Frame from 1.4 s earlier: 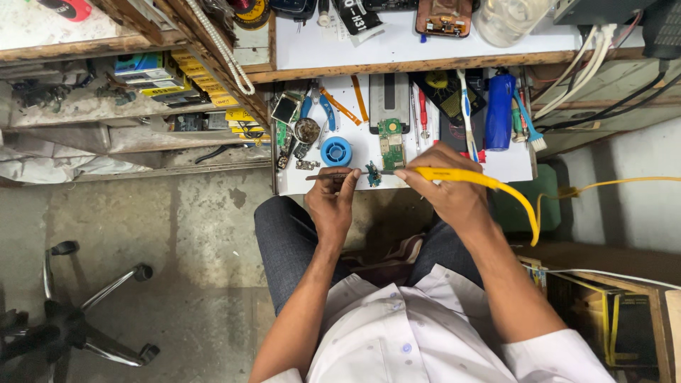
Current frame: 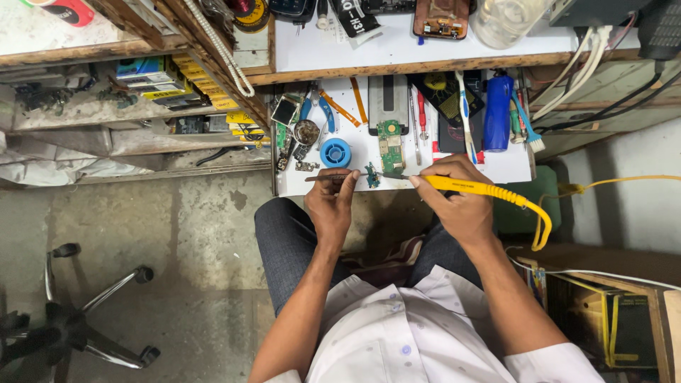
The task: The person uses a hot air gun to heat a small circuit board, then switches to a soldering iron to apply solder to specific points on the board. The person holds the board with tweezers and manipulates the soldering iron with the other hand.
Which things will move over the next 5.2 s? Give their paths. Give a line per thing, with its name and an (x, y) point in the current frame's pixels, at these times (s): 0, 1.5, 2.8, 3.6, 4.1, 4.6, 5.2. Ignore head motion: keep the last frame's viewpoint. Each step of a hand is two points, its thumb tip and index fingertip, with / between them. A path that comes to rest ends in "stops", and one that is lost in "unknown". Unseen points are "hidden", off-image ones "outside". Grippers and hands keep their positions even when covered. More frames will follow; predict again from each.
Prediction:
yellow soldering iron: (455, 185) (442, 182) (435, 173) (484, 197) (480, 198) (493, 201) (496, 202)
metal tweezers: (333, 177) (333, 177) (333, 176) (328, 175) (317, 180) (320, 200) (342, 200)
left hand: (355, 174)/(350, 173) (355, 174)/(349, 174) (355, 173)/(350, 172) (351, 171)/(344, 168) (326, 178)/(323, 175) (326, 197)/(335, 195) (354, 192)/(347, 198)
right hand: (415, 179)/(426, 174) (405, 182)/(417, 174) (395, 177)/(407, 170) (449, 180)/(463, 179) (447, 181)/(459, 181) (456, 182)/(471, 183) (459, 183)/(475, 186)

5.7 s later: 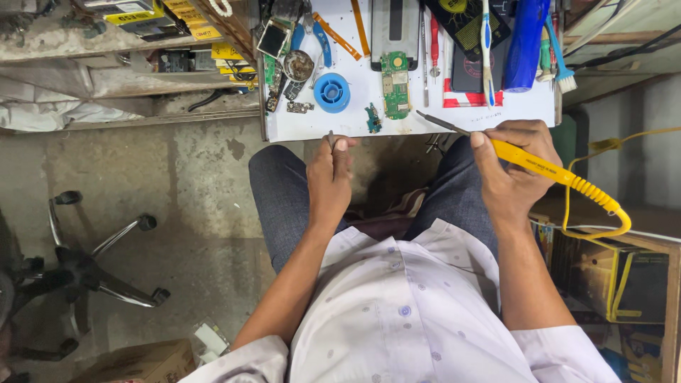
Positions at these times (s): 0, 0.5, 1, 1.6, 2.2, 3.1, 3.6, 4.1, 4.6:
metal tweezers: (332, 147) (352, 137) (358, 138) (353, 137) (354, 132) (346, 132) (338, 125) stops
left hand: (347, 138)/(352, 142) (384, 133)/(355, 126) (379, 134)/(363, 126) (372, 138)/(357, 121) (368, 138)/(362, 124) (361, 132)/(354, 118) (354, 119)/(350, 122) stops

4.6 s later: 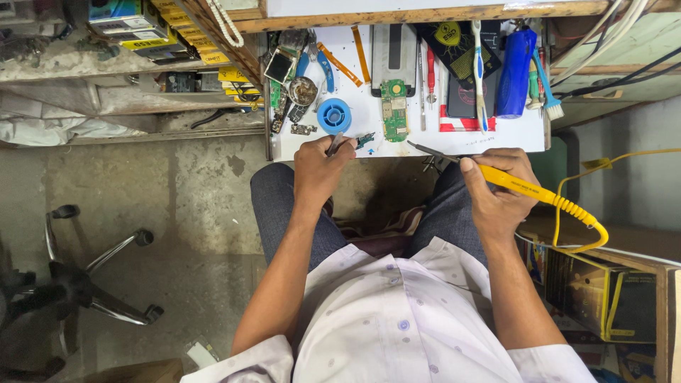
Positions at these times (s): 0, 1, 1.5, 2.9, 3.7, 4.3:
yellow soldering iron: (500, 178) (475, 187) (462, 188) stops
metal tweezers: (335, 145) (347, 161) stops
small teal circuit board: (364, 139) (373, 151) stops
left hand: (353, 143)/(351, 142) (363, 160)/(362, 142) stops
right hand: (466, 161)/(479, 162) (443, 173)/(458, 173) (431, 177)/(445, 175) stops

